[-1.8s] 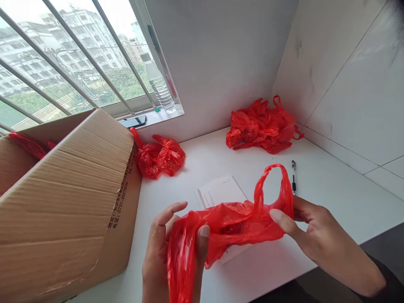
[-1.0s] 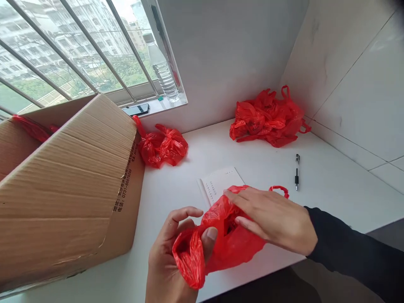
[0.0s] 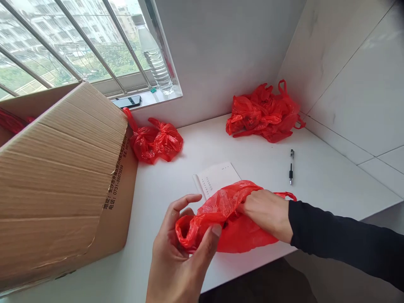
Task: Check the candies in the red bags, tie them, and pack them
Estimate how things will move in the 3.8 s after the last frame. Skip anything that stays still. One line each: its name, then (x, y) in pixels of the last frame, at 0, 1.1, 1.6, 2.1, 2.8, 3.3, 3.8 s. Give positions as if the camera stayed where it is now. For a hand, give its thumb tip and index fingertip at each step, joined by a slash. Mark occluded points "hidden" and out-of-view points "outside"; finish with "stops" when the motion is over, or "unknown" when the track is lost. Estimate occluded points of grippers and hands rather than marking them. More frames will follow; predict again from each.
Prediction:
left hand: (220, 220)/(201, 203) (206, 219)/(210, 234) (202, 222)/(195, 200) (195, 227)/(185, 197) (202, 224)/(193, 198) (205, 221)/(192, 195) (203, 222)/(189, 196)
right hand: (256, 215)/(248, 220) (244, 195)/(239, 202) (231, 215)/(225, 205) (238, 205)/(225, 195) (236, 207)/(241, 203) (220, 216)/(220, 208) (217, 209)/(215, 209)

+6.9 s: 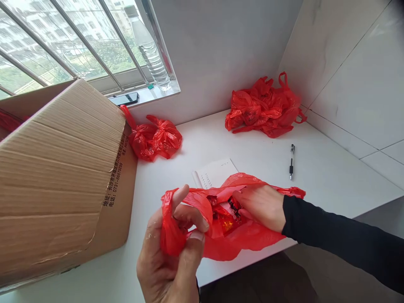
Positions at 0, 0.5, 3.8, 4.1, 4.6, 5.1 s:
red plastic bag of candies: (230, 219) (226, 218) (228, 219) (230, 219) (240, 218) (263, 224)
left hand: (195, 220)/(183, 193) (196, 219)/(181, 192) (196, 221)/(178, 197) (179, 226)/(163, 198) (148, 222)/(148, 210) (156, 192)/(166, 192)

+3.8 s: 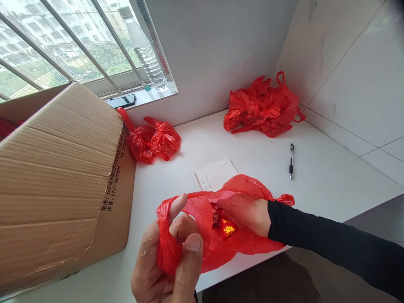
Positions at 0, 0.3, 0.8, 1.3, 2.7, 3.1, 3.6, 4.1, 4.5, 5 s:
red plastic bag of candies: (227, 224) (229, 224) (240, 222) (264, 232) (230, 259) (230, 249) (245, 247) (242, 235) (238, 224) (230, 212)
left hand: (195, 227)/(176, 203) (177, 233)/(160, 204) (145, 230)/(144, 218) (152, 199)/(162, 199) (218, 198)/(233, 202) (234, 245)/(239, 240) (224, 218)/(238, 217) (221, 223)/(235, 196) (210, 218)/(222, 195) (189, 219)/(197, 208)

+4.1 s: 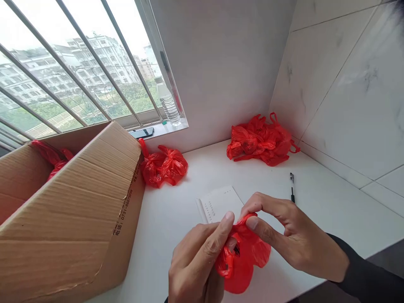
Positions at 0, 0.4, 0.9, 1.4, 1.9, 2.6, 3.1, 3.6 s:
red plastic bag of candies: (243, 255) (240, 245) (234, 237) (227, 226) (225, 231) (224, 230) (228, 232) (221, 237)
left hand: (227, 245)/(236, 220) (218, 239)/(227, 219) (199, 243)/(206, 232) (187, 232)/(203, 230) (179, 236)/(191, 257) (221, 243)/(223, 219) (202, 242)/(214, 231) (151, 244)/(169, 246)
right hand: (248, 219)/(246, 228) (249, 215)/(247, 222) (258, 202)/(258, 212) (260, 187)/(260, 200) (253, 191)/(258, 205) (242, 233)/(225, 215) (246, 224)/(234, 211) (262, 203)/(251, 206)

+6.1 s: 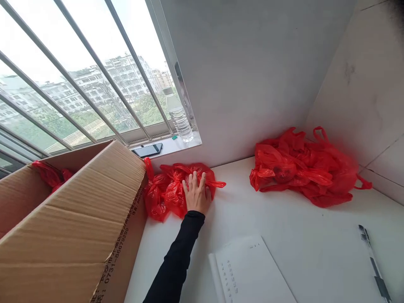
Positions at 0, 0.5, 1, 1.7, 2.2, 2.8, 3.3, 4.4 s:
red plastic bag of candies: (264, 176) (264, 176) (264, 176) (263, 175) (264, 180) outside outside outside
left hand: (206, 189)/(204, 174) (201, 246)/(205, 233) (184, 279)/(189, 263) (183, 275)/(188, 261) (182, 278)/(188, 264) outside outside outside

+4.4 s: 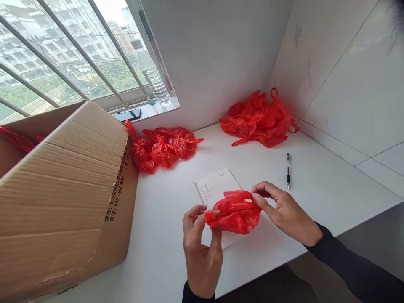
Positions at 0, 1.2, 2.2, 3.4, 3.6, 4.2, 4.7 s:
red plastic bag of candies: (235, 214) (236, 228) (237, 230) (242, 221) (242, 221) (242, 226) (244, 227)
left hand: (218, 223)/(221, 215) (219, 232)/(210, 222) (211, 225)/(214, 227) (212, 223)/(216, 221) (212, 223)/(216, 220) (210, 225)/(213, 227) (226, 224)/(223, 246)
right hand: (254, 195)/(252, 198) (245, 225)/(244, 224) (241, 224)/(251, 230) (262, 209)/(263, 213) (262, 209)/(262, 211) (251, 223)/(246, 223) (239, 211)/(239, 218)

